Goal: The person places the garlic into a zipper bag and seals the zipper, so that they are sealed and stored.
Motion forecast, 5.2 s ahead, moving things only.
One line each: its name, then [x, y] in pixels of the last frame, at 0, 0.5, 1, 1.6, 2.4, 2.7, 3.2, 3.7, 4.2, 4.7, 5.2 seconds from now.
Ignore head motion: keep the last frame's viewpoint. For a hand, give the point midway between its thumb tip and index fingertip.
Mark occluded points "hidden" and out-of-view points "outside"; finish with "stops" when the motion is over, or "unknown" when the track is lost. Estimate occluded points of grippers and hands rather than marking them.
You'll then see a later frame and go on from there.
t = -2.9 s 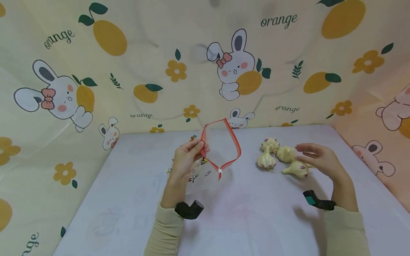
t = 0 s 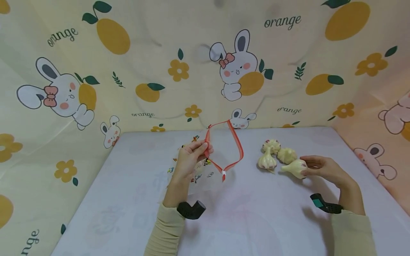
garlic bulb: [297, 169] [296, 167] [293, 164] [287, 158] [281, 150] [279, 150] [275, 149] [271, 149] [266, 148] [262, 148] [259, 148]
right hand: [303, 165] [303, 164] [301, 161] [295, 154] [290, 146] [288, 146] [284, 145] [280, 146] [274, 145] [270, 144] [267, 145]

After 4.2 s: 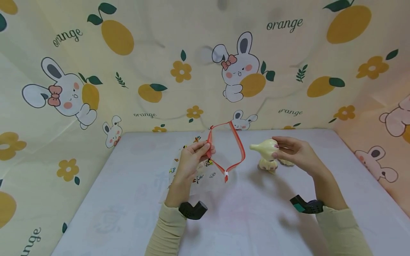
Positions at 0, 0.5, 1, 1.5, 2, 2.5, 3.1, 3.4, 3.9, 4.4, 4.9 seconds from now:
garlic bulb: [267, 149] [264, 149] [260, 149] [257, 148] [252, 149] [249, 151] [244, 151] [243, 151] [240, 151] stops
right hand: [275, 146] [271, 146] [268, 146] [265, 145] [260, 146] [256, 147] [252, 147] [250, 147] [248, 147] stops

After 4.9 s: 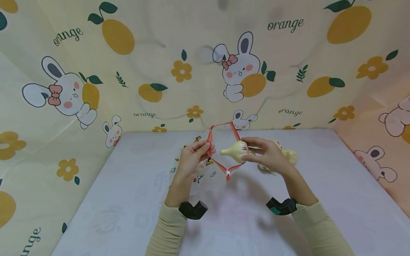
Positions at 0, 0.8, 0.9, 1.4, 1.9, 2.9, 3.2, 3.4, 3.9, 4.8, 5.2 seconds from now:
garlic bulb: [238, 151] [207, 168] stops
right hand: [245, 148] [246, 151] [246, 151] [249, 151] [252, 151] [258, 151] [259, 151] [260, 151] [262, 151] [267, 150] [269, 150]

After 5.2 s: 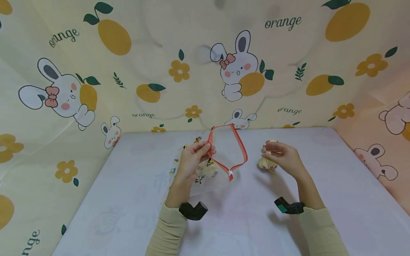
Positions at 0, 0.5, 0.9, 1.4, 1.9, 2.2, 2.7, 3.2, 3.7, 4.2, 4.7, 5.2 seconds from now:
right hand: [268, 150] [270, 150] [271, 151] [273, 151] [274, 152] [273, 152] [273, 154] [272, 155] [271, 156] stops

